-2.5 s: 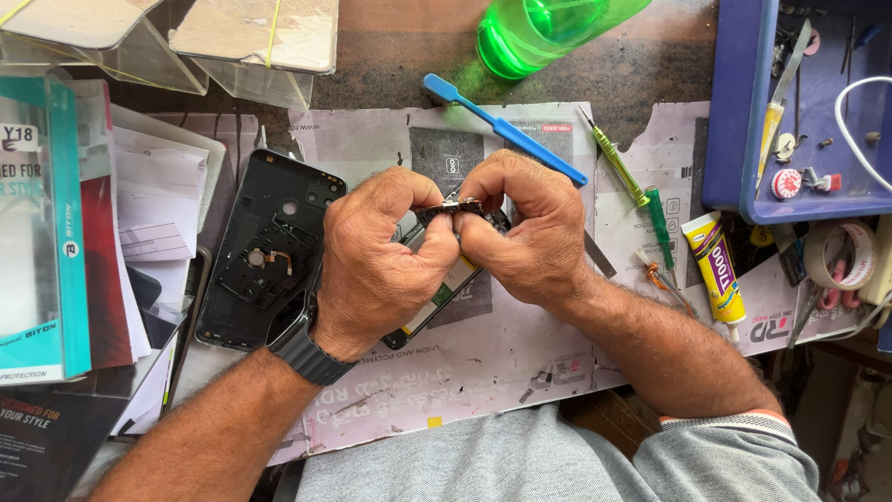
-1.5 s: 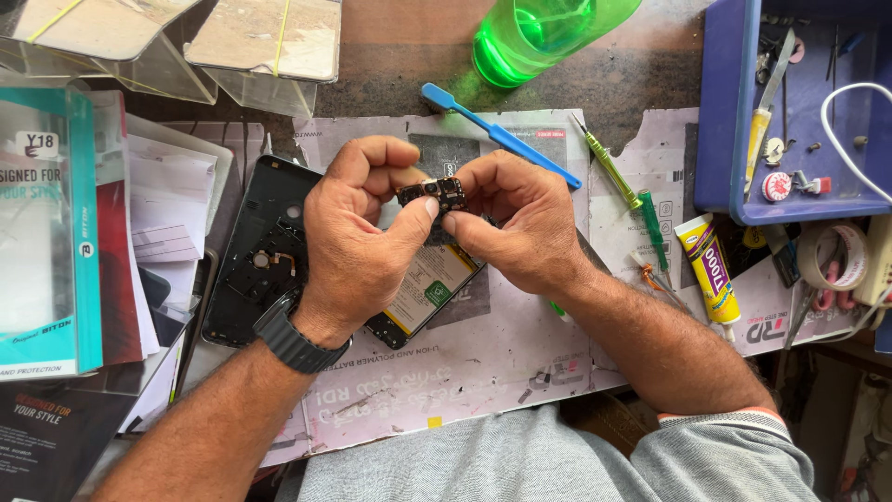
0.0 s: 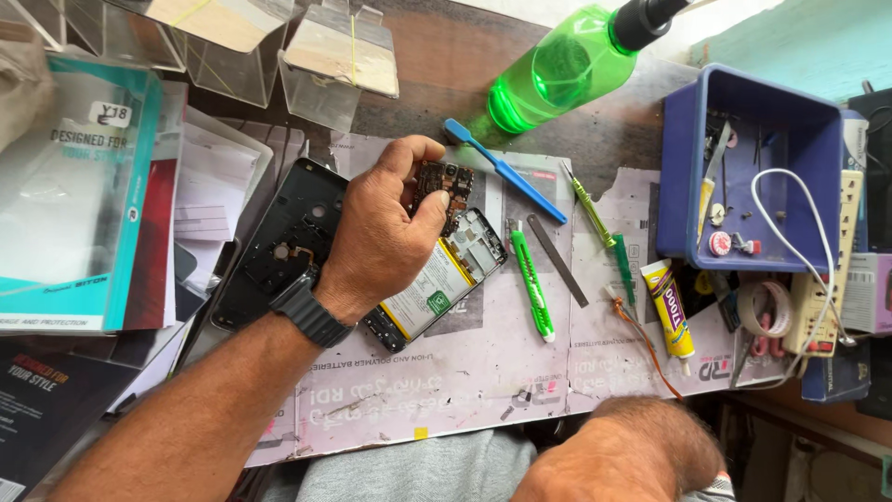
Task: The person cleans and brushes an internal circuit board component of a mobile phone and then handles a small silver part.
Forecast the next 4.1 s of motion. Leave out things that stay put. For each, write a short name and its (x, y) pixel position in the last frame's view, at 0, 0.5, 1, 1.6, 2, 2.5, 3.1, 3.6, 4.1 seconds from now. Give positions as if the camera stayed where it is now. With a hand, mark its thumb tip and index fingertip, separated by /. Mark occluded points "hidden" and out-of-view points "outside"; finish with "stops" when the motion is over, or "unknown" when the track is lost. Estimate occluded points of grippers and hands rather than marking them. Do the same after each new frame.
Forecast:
small black circuit board: (440, 191) (439, 196) (429, 193) (431, 196) (434, 194) (429, 201) (428, 197) (432, 189) (416, 199)
green utility knife: (531, 283) (531, 283) (546, 272) (536, 187) (538, 161) (523, 166) (528, 162) (542, 161) (557, 165)
left hand: (441, 191)/(439, 154) (442, 206)/(449, 157) (437, 199)/(441, 161) (438, 192)/(441, 161) (435, 181)/(439, 157) (427, 186)/(434, 164) (427, 183)/(434, 161) (429, 181)/(434, 159) (427, 190)/(425, 166)

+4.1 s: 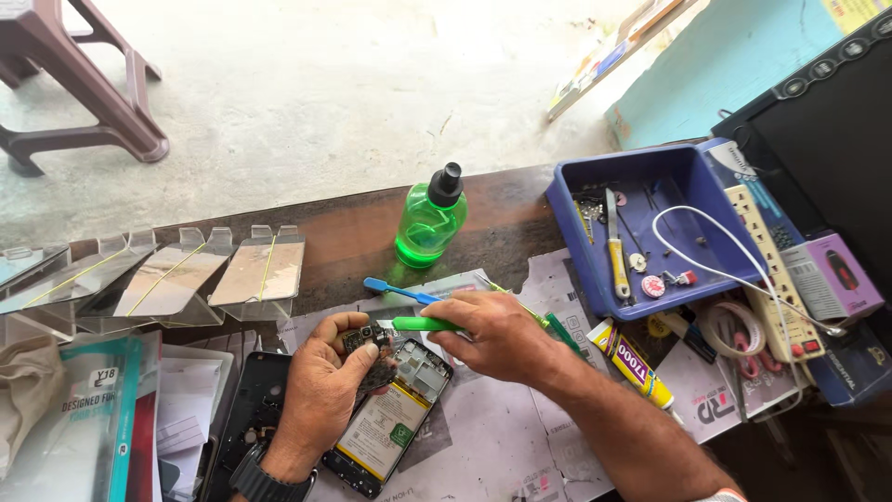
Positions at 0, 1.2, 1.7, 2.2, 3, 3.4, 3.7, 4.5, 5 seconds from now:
small black circuit board: (368, 354) (359, 335) (371, 369) stops
green utility knife: (443, 325) (444, 322) (456, 371) (451, 364) (446, 363) stops
left hand: (374, 346)/(373, 322) (373, 335)/(383, 324) (380, 364)/(392, 348) (378, 363)/(392, 351) (373, 356)/(390, 345) (373, 358)/(392, 346) (374, 357)/(391, 346) (368, 355)/(388, 343) (366, 355)/(387, 346)
right hand: (430, 340)/(425, 315) (441, 338)/(429, 309) (456, 385)/(448, 358) (457, 377)/(444, 350) (446, 377)/(436, 350) stops

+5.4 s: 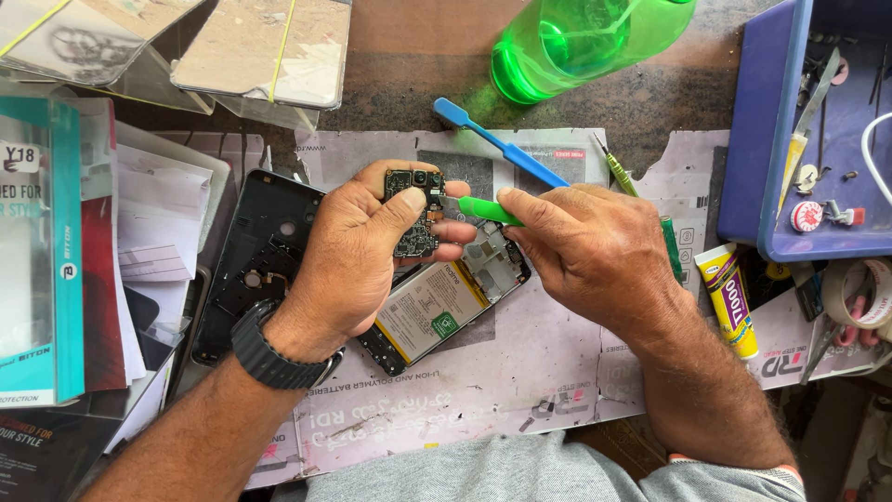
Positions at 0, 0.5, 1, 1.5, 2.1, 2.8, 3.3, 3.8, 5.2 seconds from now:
small black circuit board: (413, 211) (411, 211) (411, 212) (409, 204) (415, 208) (413, 208) (413, 207) (411, 206) (414, 190)
green utility knife: (527, 219) (523, 219) (524, 218) (526, 227) (578, 225) (519, 274) (521, 277) (531, 263) (545, 219)
left hand: (414, 188)/(441, 179) (412, 187)/(437, 181) (410, 190)/(437, 181) (407, 184)/(432, 168) (413, 187)/(437, 174) (412, 185)/(433, 170) (413, 186)/(434, 171) (411, 185)/(431, 167) (414, 169)/(435, 154)
right hand: (509, 234)/(505, 196) (509, 226)/(502, 193) (510, 231)/(506, 190) (529, 249)/(508, 186) (558, 244)/(527, 214) (481, 247)/(478, 220) (485, 248)/(486, 223) (490, 245)/(489, 213) (510, 214)/(502, 181)

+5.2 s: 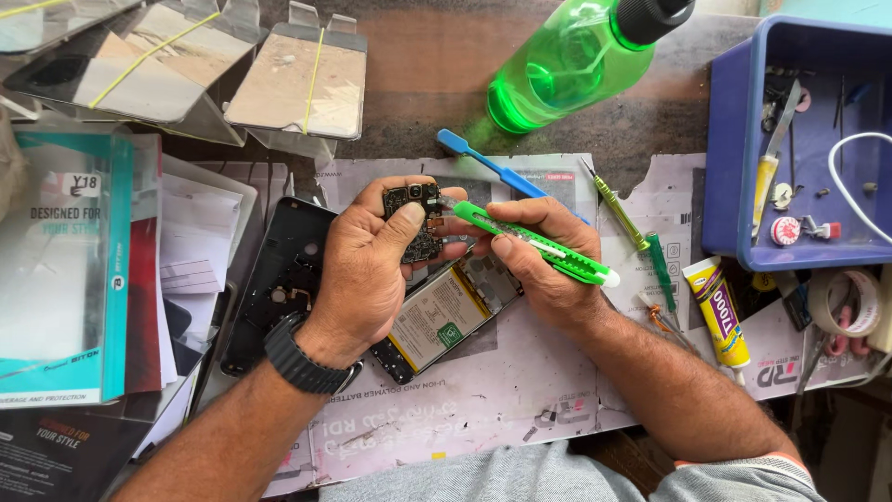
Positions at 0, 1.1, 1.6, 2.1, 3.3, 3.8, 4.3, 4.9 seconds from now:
green utility knife: (534, 244) (534, 237) (532, 249) (531, 241) hidden hidden (521, 294) (521, 294)
small silver part: hidden hidden hidden hidden (442, 214) (442, 210) (462, 202) (467, 198)
left hand: (414, 201)/(433, 189) (417, 206)/(434, 191) (417, 202)/(437, 189) (419, 207)/(438, 196) stops
right hand: (501, 240)/(493, 211) (508, 236)/(494, 213) (517, 246)/(500, 227) (529, 243)/(500, 221) (447, 219)/(442, 199) (448, 218)/(452, 207) (465, 213)/(470, 201) (478, 205)/(472, 184)

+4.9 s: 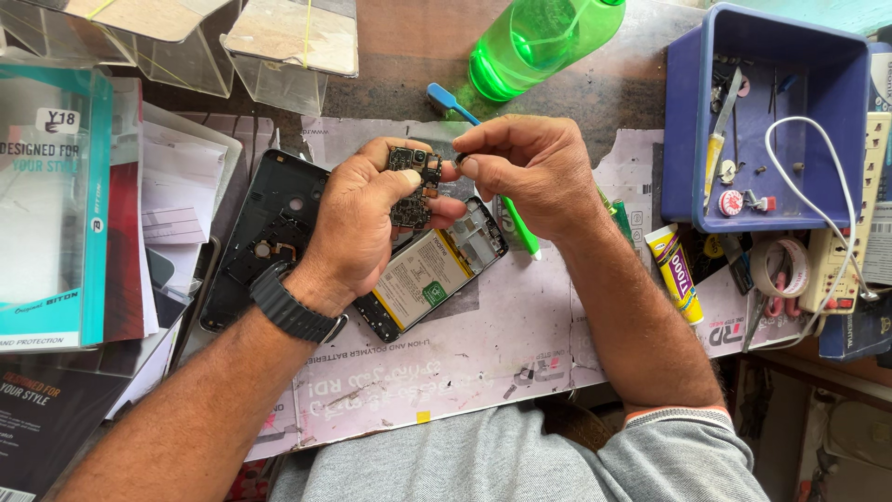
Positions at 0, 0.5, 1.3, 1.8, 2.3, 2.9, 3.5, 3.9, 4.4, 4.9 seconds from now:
small black circuit board: (413, 185) (418, 183) (438, 181) hidden hidden hidden hidden hidden (424, 136) (424, 136)
blue toothbrush: (472, 119) (472, 119) (472, 119) (472, 119) (472, 119) (508, 137) (528, 167) (517, 166) stops
small silver part: (459, 158) (484, 155) (474, 152) (451, 162) (442, 170) (449, 184) (433, 170) (424, 157) hidden hidden
left hand: (412, 171)/(434, 158) (421, 181)/(425, 152) (432, 189)/(429, 145) (441, 177)/(452, 161) (430, 172)/(439, 162) (440, 190)/(450, 179) (428, 176)/(434, 162) (418, 166)/(428, 154) stops
right hand: (469, 165)/(462, 145) (475, 167)/(472, 147) (468, 162)/(470, 151) (451, 173)/(466, 165) (455, 182)/(457, 166) (508, 144)/(504, 117) (501, 179)/(490, 141) (500, 177)/(479, 148) (503, 178)/(476, 148) (502, 184)/(475, 149)

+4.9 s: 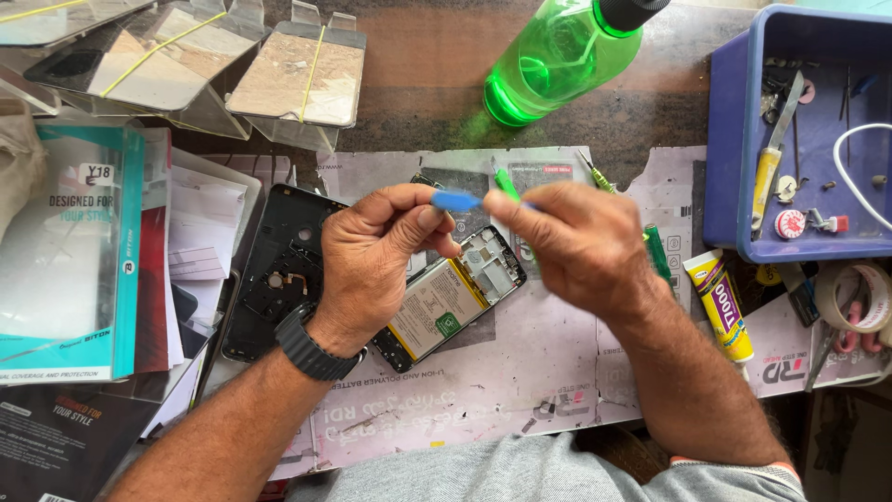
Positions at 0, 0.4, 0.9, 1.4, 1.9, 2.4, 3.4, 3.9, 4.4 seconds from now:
blue toothbrush: (530, 209) (535, 208) (542, 206) (535, 223) (545, 214) (554, 206) (539, 209) (546, 200) (510, 223)
small silver part: hidden hidden (438, 201) (441, 203) (444, 204) (448, 205) (453, 211) (456, 214) hidden
left hand: (433, 214)/(445, 200) (433, 216)/(445, 201) (430, 211)/(442, 199) (425, 207)/(439, 200) (433, 213)/(443, 202) (434, 214)/(448, 207) (430, 207)/(448, 210) (441, 218)/(457, 218) (433, 216)/(451, 217)
right hand: (521, 223)/(485, 196) (523, 220)/(489, 196) (521, 214)/(494, 188) (520, 219)/(494, 193) (524, 210)/(494, 190) (518, 207)/(500, 186) (516, 208)/(496, 190) (519, 207)/(501, 189) (509, 219)/(488, 205)

